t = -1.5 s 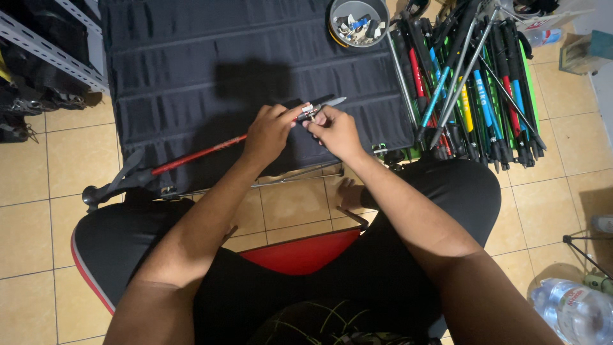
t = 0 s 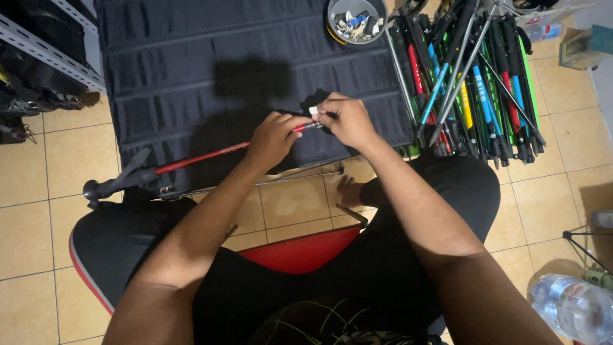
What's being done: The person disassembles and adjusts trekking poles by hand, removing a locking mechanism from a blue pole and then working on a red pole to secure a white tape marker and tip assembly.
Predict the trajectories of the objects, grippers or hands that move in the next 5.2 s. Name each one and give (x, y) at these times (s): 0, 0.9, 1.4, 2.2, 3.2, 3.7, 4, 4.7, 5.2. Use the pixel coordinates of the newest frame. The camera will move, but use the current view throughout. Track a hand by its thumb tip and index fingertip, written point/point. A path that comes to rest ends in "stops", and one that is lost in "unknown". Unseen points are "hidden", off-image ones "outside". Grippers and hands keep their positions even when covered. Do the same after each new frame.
red trekking pole with black grip: (222, 151) (222, 151) (224, 149) (234, 144) (234, 143) (234, 138) (234, 130) (236, 135) (236, 135)
white lock lever with bolt: (313, 111) (352, 103) hidden hidden hidden hidden hidden (350, 106) (350, 106)
white lock lever with bolt: hidden hidden hidden (312, 114) (308, 121) (310, 132) (305, 103) stops
left hand: (300, 131)/(310, 119) (302, 135)/(309, 117) (302, 136)/(305, 109) (298, 126)/(301, 113) (302, 128)/(307, 114) (302, 135)/(308, 113) (295, 124)/(304, 111) (296, 121)/(301, 102) (294, 118)/(303, 101)
right hand: (316, 118)/(316, 115) (363, 111)/(365, 104) (315, 131)/(317, 122) (327, 119)/(331, 113) (318, 124)/(320, 121) (319, 124)/(323, 118) (320, 117)/(327, 114) (312, 110)/(303, 120) (309, 114)/(307, 118)

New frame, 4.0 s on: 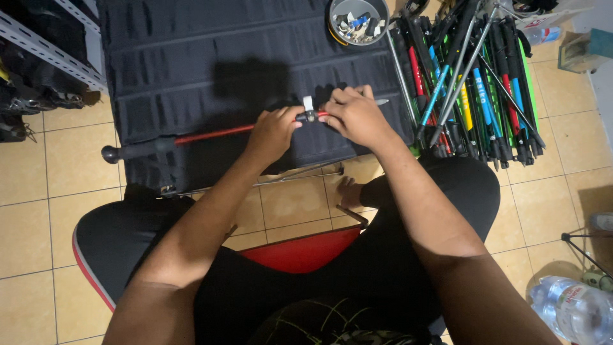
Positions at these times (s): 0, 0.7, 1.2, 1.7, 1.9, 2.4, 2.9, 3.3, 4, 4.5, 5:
right hand: (323, 118)/(329, 115) (315, 111)/(306, 120) (312, 115)/(310, 119) (310, 118)/(309, 126) (314, 115)/(311, 128) (311, 118)/(306, 129) (310, 122)/(314, 120) (311, 121)/(315, 124) stops

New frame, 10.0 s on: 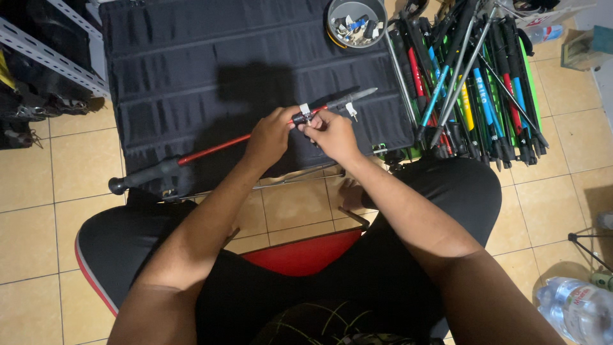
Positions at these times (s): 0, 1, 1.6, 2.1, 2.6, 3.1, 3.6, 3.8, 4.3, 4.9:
red trekking pole with black grip: (239, 140) (239, 142) (238, 140) (237, 140) (237, 141) (241, 150) (240, 151) (237, 147) (225, 142) (223, 144)
white lock lever with bolt: (305, 109) (306, 113) (304, 109) (303, 109) (302, 110) (309, 121) (312, 107) (360, 74) hidden hidden
left hand: (293, 124)/(302, 108) (294, 128)/(304, 112) (291, 124)/(301, 108) (292, 124)/(301, 106) (291, 126)/(300, 108) (298, 135)/(305, 122) (300, 138)/(311, 126) (293, 133)/(305, 119) (276, 125)/(283, 110) (271, 128)/(279, 112)
right hand: (308, 127)/(312, 128) (308, 133)/(316, 129) (304, 133)/(310, 133) (362, 119)/(362, 111) (350, 126)/(358, 118) (314, 132)/(314, 124) (315, 114)/(315, 108) (366, 77)/(365, 77) (355, 114)/(356, 112) (343, 133)/(342, 122)

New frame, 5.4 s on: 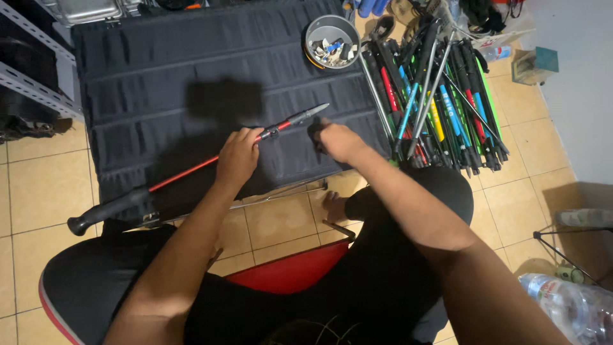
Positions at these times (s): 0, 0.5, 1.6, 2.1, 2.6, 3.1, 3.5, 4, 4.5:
red trekking pole with black grip: (204, 164) (203, 164) (205, 163) (200, 163) (202, 169) (155, 165) (161, 168) (159, 158) (168, 157)
red telescoping lower pole shaft with grey tip: hidden hidden hidden hidden hidden (298, 129) (306, 125) (336, 132) (356, 121)
left hand: (255, 147)/(262, 130) (254, 146)/(262, 129) (254, 149)/(261, 131) (251, 147)/(260, 131) (274, 150)/(277, 130) (273, 143)/(246, 143) (272, 146)/(250, 136) (276, 147)/(265, 137) (274, 144)/(267, 129)
right hand: (325, 142)/(323, 143) (319, 153)/(318, 148) (321, 101)/(317, 96) (337, 45)/(341, 34) (309, 139)/(309, 120) (314, 135)/(327, 128) (325, 121)/(344, 121) (304, 145)/(314, 138) (301, 139)/(317, 133)

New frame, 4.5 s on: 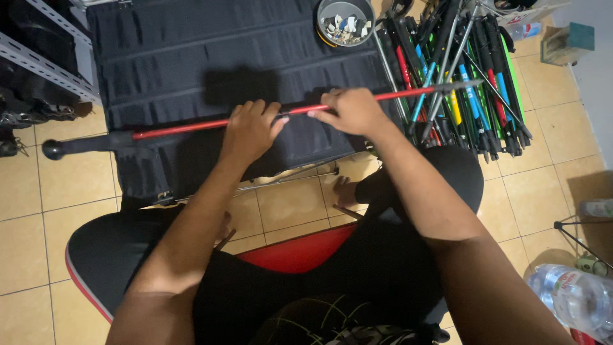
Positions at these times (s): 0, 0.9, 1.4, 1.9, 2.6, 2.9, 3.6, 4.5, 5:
red trekking pole with black grip: (180, 129) (195, 143) (206, 146) (196, 146) stops
red telescoping lower pole shaft with grey tip: (369, 99) (397, 80) (349, 98) (262, 95) (179, 138) (173, 136) (173, 136) (204, 121) (226, 117)
left hand: (285, 122)/(278, 107) (279, 128)/(284, 114) (297, 130)/(293, 126) (215, 106)/(216, 104) (300, 132)/(291, 118) (285, 134)/(278, 125) (285, 128)/(281, 116) (247, 129)/(243, 112) (270, 122)/(255, 109)
right hand: (312, 117)/(328, 111) (349, 77)/(367, 83) (303, 109)/(317, 103) (348, 108)/(356, 91) (303, 123)/(303, 122) (300, 131)/(306, 126) (290, 131)/(291, 116) (340, 106)/(356, 103) (319, 108)/(330, 105)

